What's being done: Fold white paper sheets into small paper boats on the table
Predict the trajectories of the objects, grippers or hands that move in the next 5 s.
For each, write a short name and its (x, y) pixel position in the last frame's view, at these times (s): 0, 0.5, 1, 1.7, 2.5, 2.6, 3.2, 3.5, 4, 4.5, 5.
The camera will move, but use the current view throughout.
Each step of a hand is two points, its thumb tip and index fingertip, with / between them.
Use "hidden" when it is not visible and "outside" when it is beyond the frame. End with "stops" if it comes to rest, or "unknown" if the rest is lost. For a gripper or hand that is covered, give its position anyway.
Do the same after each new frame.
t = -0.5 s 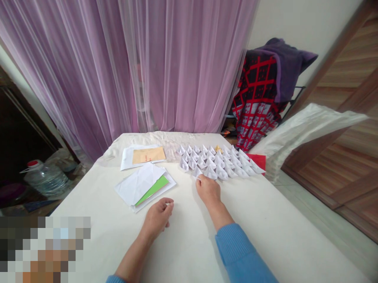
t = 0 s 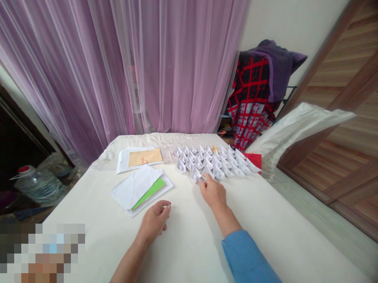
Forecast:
small white paper boat: (207, 172) (211, 181) (189, 213) (191, 213) (187, 213) (187, 214) (187, 215) (187, 215) (189, 217) stops
left hand: (170, 206)/(171, 206) (170, 206)/(171, 205) (176, 217)/(181, 212) (179, 218)/(180, 215) (174, 216)/(177, 206) (174, 217)/(178, 208) (182, 216)/(179, 215) (177, 216)/(176, 215) (177, 219)/(182, 212) (180, 219)/(189, 220) (180, 224)/(187, 225)
right hand: (203, 181)/(202, 176) (215, 190)/(213, 191) (201, 216)/(198, 220) (202, 220)/(198, 216) (202, 213)/(197, 209) (201, 214)/(195, 213) (190, 217)/(194, 216) (198, 217)/(198, 216) (199, 217)/(196, 217) (198, 222)/(190, 223) (201, 221)/(195, 225)

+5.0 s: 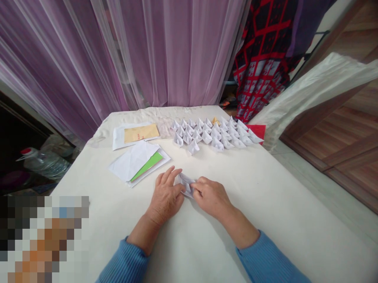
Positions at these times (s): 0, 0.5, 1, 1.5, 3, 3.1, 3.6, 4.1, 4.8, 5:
small white paper boat: (186, 186) (189, 184) (213, 155) (206, 148) stops
left hand: (177, 193)/(184, 193) (169, 187)/(176, 176) (169, 184)/(174, 173) stops
right hand: (197, 190)/(191, 193) (194, 197)/(193, 190) (222, 165)/(218, 166) (214, 154)/(213, 157) (194, 158)/(194, 153) (194, 157)/(193, 155) (198, 153)/(196, 154) (195, 156)/(196, 154) (195, 153)/(196, 152) (198, 162)/(198, 155)

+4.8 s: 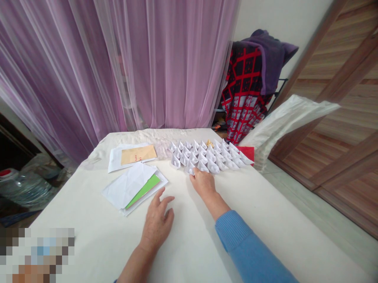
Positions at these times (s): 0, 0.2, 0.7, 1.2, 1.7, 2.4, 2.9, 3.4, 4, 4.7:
white paper sheet: (127, 185) (127, 185) (127, 185) (127, 185) (127, 185) (129, 181) (132, 179) (141, 186) (167, 215) (174, 227)
left hand: (167, 209)/(173, 200) (167, 209)/(173, 200) (167, 208)/(173, 200) (166, 211)/(173, 207) (147, 238)/(156, 230) (134, 200)/(129, 193) (137, 195)/(133, 189) (131, 210)/(143, 200) (148, 240)/(152, 239) (138, 235)/(136, 240)
right hand: (193, 175)/(194, 174) (196, 185)/(196, 177) (197, 195)/(195, 195) (196, 200)/(195, 201) (199, 221)/(197, 222) (197, 230)/(194, 235) (189, 215)/(185, 219) (188, 216)/(182, 198) (186, 220)/(184, 224) (191, 252)/(187, 252)

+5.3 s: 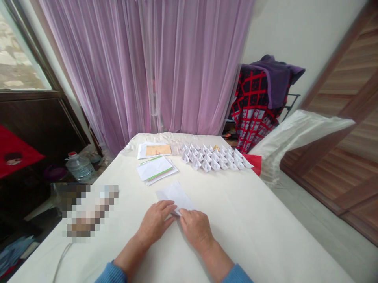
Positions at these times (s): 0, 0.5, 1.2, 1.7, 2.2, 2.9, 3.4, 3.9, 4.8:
left hand: (172, 215)/(176, 209) (165, 219)/(173, 214) (168, 202)/(163, 206) (166, 203)/(165, 201) (185, 221)/(186, 200) stops
right hand: (184, 217)/(180, 217) (193, 219)/(185, 217) (190, 202)/(197, 211) (189, 197)/(190, 206) (188, 196)/(189, 205) (187, 196)/(189, 205) (189, 194)/(192, 204) (191, 192)/(192, 200) (191, 192)/(193, 200)

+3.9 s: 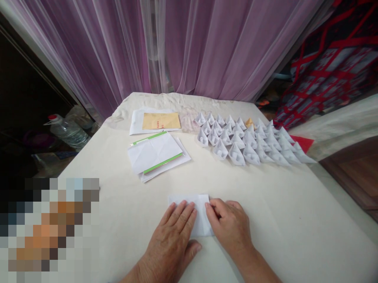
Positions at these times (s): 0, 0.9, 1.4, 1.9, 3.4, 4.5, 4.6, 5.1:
left hand: (197, 241)/(199, 213) (197, 240)/(200, 212) (196, 239)/(200, 212) (196, 239)/(199, 211) (188, 220)/(198, 210) stops
right hand: (210, 202)/(210, 210) (210, 200)/(211, 210) (210, 200)/(211, 207) (209, 202)/(202, 199) (202, 225)/(197, 198) (194, 218)/(194, 197) (194, 222)/(194, 197) (199, 231)/(194, 198)

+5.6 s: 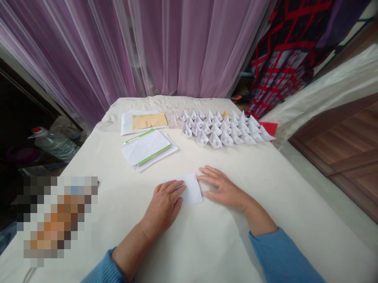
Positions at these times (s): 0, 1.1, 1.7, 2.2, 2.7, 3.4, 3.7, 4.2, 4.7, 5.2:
white paper sheet: (186, 189) (183, 191) (182, 193) (180, 193) (178, 192) (177, 189) (176, 189) (179, 191) stops
left hand: (179, 198)/(188, 188) (183, 199)/(186, 188) (180, 202)/(185, 188) (170, 207)/(177, 190) (160, 207)/(167, 201) (165, 205)/(165, 205) (164, 208)/(164, 205) (163, 208)/(164, 205) (164, 208)/(165, 205) (173, 201)/(166, 203)
right hand: (203, 191)/(195, 177) (193, 188)/(189, 192) (192, 190)/(189, 192) (193, 190)/(190, 192) (190, 188)/(188, 192) (171, 205)/(177, 201) (174, 206)/(181, 204) (187, 202)/(195, 203) (201, 200)/(206, 201) (196, 188)/(199, 192)

